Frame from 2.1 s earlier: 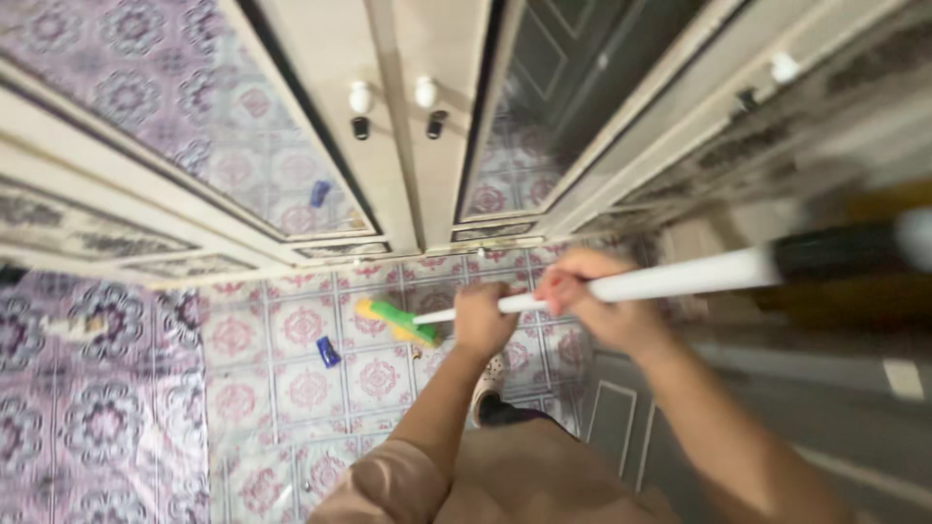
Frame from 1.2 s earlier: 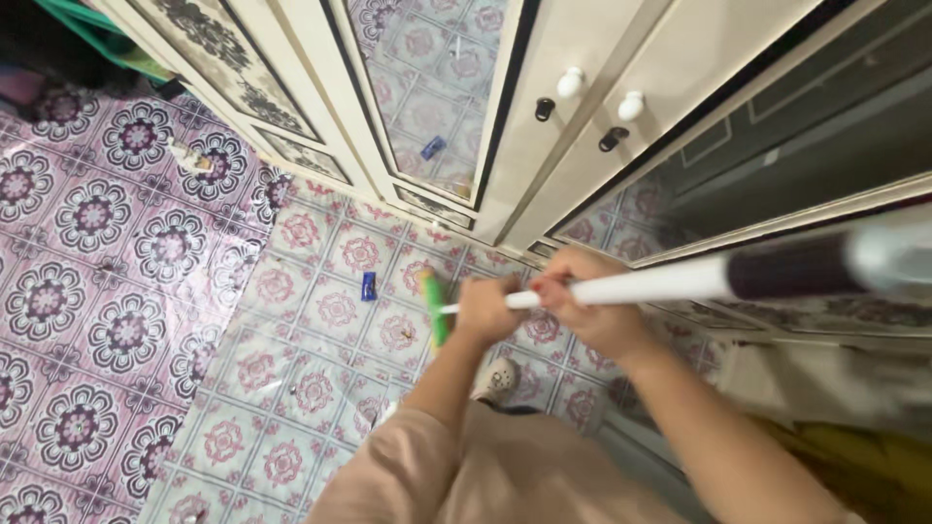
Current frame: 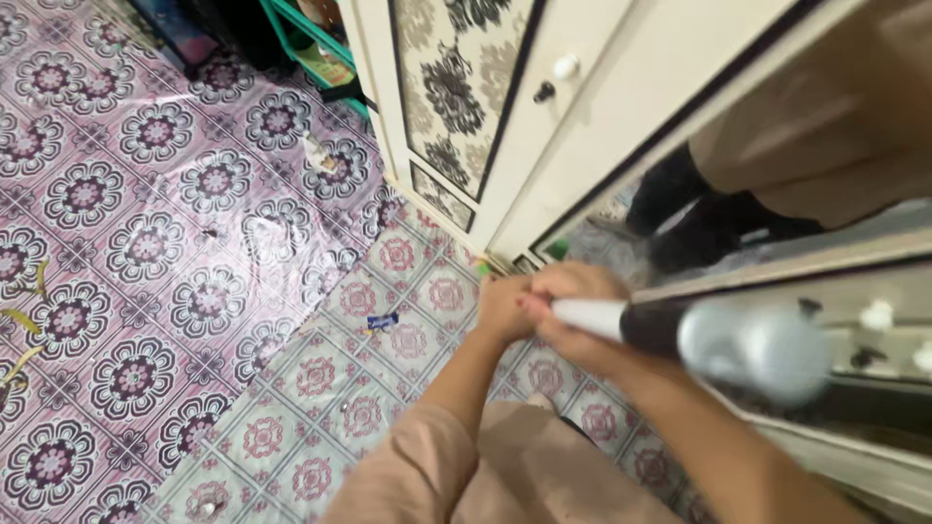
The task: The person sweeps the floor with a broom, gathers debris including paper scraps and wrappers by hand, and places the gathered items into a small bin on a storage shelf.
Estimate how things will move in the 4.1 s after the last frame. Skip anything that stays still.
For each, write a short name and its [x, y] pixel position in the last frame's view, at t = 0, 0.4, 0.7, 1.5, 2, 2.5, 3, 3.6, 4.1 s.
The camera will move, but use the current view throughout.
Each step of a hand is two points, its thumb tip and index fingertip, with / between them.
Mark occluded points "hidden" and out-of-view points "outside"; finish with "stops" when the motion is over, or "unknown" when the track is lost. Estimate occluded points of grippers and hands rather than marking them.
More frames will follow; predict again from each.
white-handled broom with green and yellow head: [582, 316] [553, 242] [531, 199] [397, 134] [344, 160] [152, 100] [83, 137] [109, 160] [101, 144]
blue candy wrapper: [382, 320] [382, 320] [382, 320] [382, 320] [195, 253] [87, 287] hidden hidden hidden
left hand: [554, 305]/[544, 300] [525, 237]/[506, 249] [490, 225]/[479, 223] [391, 150]/[381, 159] [334, 200]/[329, 196] [215, 150]/[206, 156] [157, 223]/[157, 231] [190, 231]/[190, 242] [184, 201]/[185, 206]
right hand: [523, 302]/[539, 296] [544, 222]/[550, 232] [469, 197]/[487, 199] [314, 95]/[326, 91] [253, 137]/[269, 133] [14, 11]/[52, 36] outside/[9, 140] [17, 182]/[51, 179] [19, 180]/[46, 172]

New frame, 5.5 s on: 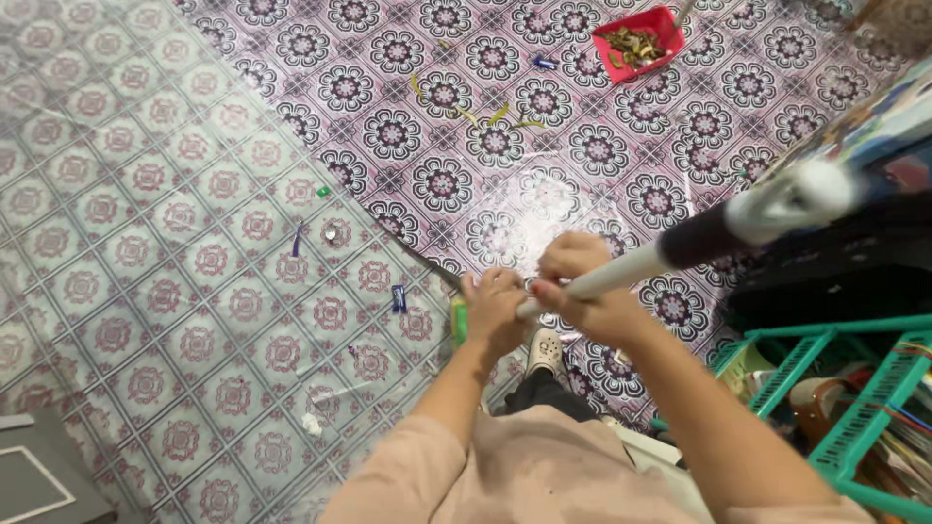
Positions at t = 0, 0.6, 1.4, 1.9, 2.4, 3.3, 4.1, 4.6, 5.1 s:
white-handled broom with green and yellow head: [590, 284] [572, 299] [644, 201] [672, 148] [650, 153] [499, 290] [402, 264] [367, 331] [268, 416]
left hand: [532, 315]/[529, 307] [504, 314]/[498, 313] [574, 247]/[571, 242] [602, 198]/[595, 207] [598, 208]/[592, 213] [472, 329]/[474, 340] [417, 299]/[413, 304] [398, 388]/[397, 400] [311, 428]/[304, 431]
right hand: [534, 281]/[548, 283] [546, 292]/[550, 305] [671, 150]/[659, 179] [676, 114]/[673, 138] [647, 140]/[652, 154] [493, 338]/[496, 329] [395, 265]/[399, 265] [352, 360]/[356, 353] [217, 483]/[225, 464]

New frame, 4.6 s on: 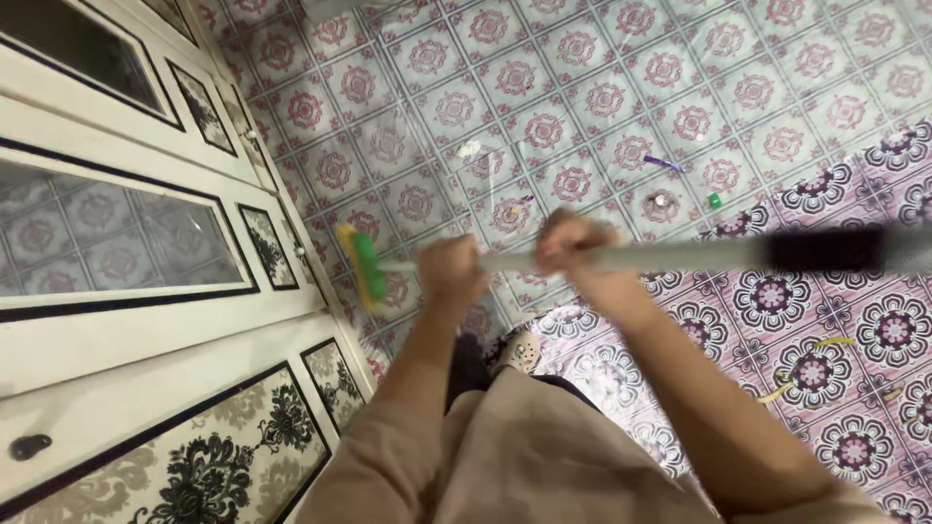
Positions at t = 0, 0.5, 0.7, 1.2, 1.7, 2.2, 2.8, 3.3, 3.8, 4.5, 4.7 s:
white-handled broom with green and yellow head: [561, 261] [505, 150] [434, 118] [480, 103] [574, 117] [731, 112] [643, 40] [596, 89] [594, 192] [621, 379] [626, 428]
blue candy wrapper: [568, 252] [568, 252] [568, 252] [568, 252] [568, 252] [568, 252] [568, 252] [568, 252] [568, 252] [688, 316] [602, 368]
left hand: [486, 266]/[474, 262] [473, 176]/[473, 168] [393, 156]/[397, 148] [466, 144]/[469, 133] [526, 125]/[531, 118] [649, 124]/[646, 130] [598, 73]/[590, 76] [586, 98]/[594, 104] [563, 177]/[572, 179] [596, 341]/[603, 344] [606, 387]/[616, 381]
right hand: [542, 259]/[548, 262] [459, 110]/[476, 119] [376, 80]/[388, 85] [451, 40]/[454, 55] [566, 51]/[575, 66] [829, 48]/[827, 71] outside [625, 1]/[604, 26] [649, 151]/[619, 172] [702, 405]/[656, 411] [685, 405]/[653, 419]

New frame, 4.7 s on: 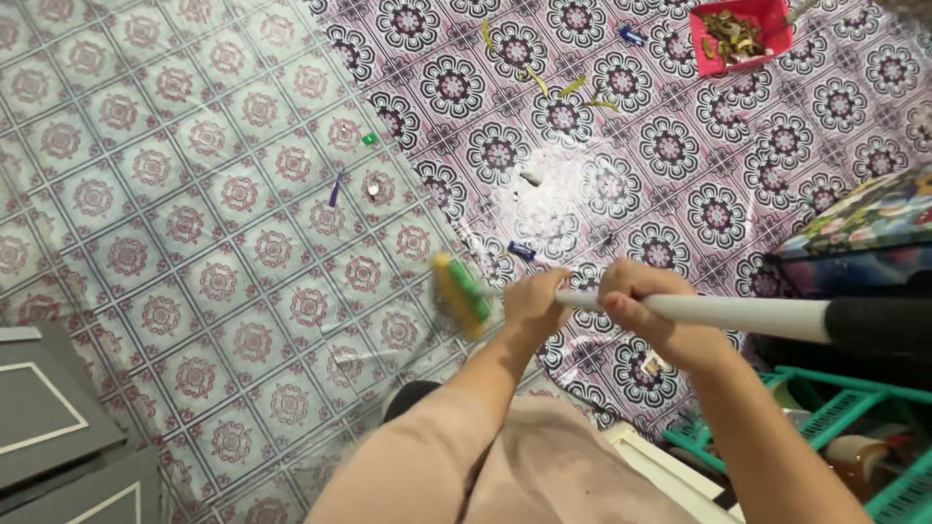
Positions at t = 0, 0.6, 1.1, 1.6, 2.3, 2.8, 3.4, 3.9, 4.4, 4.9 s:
white-handled broom with green and yellow head: [619, 304] [548, 305] [482, 169] [386, 143] [396, 34] outside outside outside outside outside
left hand: [575, 295]/[567, 281] [486, 306]/[490, 295] [456, 191]/[454, 191] [376, 161]/[375, 149] [354, 83]/[355, 70] outside outside outside outside outside
right hand: [607, 301]/[620, 317] [541, 297]/[544, 313] [463, 116]/[465, 147] [321, 104]/[328, 114] outside outside outside outside outside outside

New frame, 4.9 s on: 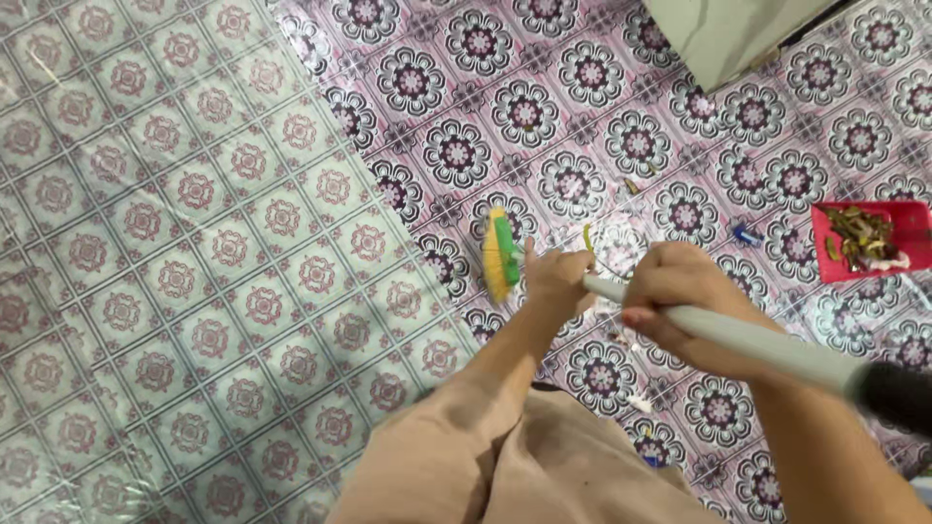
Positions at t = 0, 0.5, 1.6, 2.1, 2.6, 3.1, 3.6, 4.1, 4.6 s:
white-handled broom with green and yellow head: [648, 307] [524, 254] [659, 198] [673, 157] [893, 71] [828, 71] outside outside outside
left hand: [595, 286]/[592, 273] [453, 247]/[448, 226] [613, 212]/[630, 194] [595, 156]/[605, 143] [778, 120]/[771, 115] [736, 106]/[753, 97] [670, 8]/[673, 8] [840, 27]/[839, 28] [865, 74]/[879, 77]
right hand: [625, 317]/[639, 316] [514, 244]/[519, 242] [666, 146]/[676, 151] [693, 112]/[699, 121] outside outside outside outside outside

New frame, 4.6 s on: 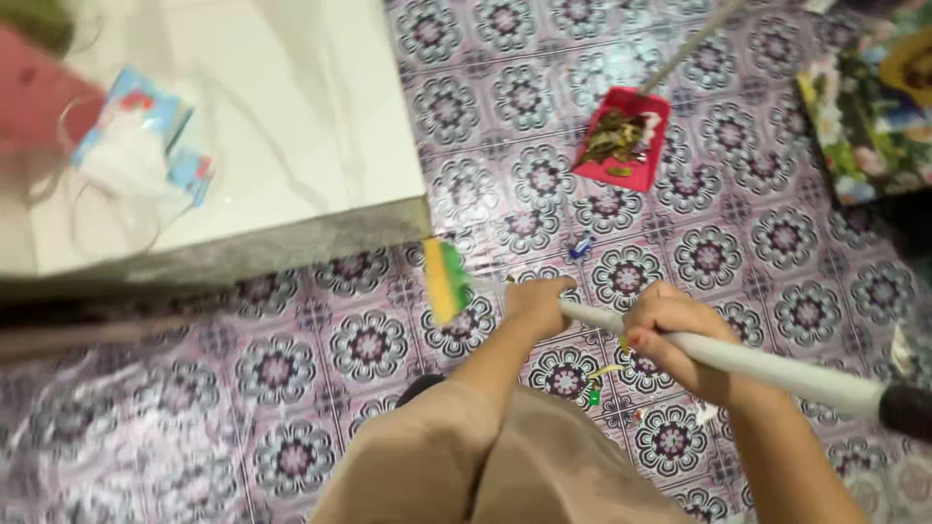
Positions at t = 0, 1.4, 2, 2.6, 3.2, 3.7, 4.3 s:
white-handled broom with green and yellow head: [641, 332] outside outside outside outside outside outside
left hand: [570, 320]/[572, 289] [521, 523]/[534, 515] outside outside outside [647, 502]/[659, 496] outside
right hand: [628, 342]/[638, 346] outside outside outside outside outside outside

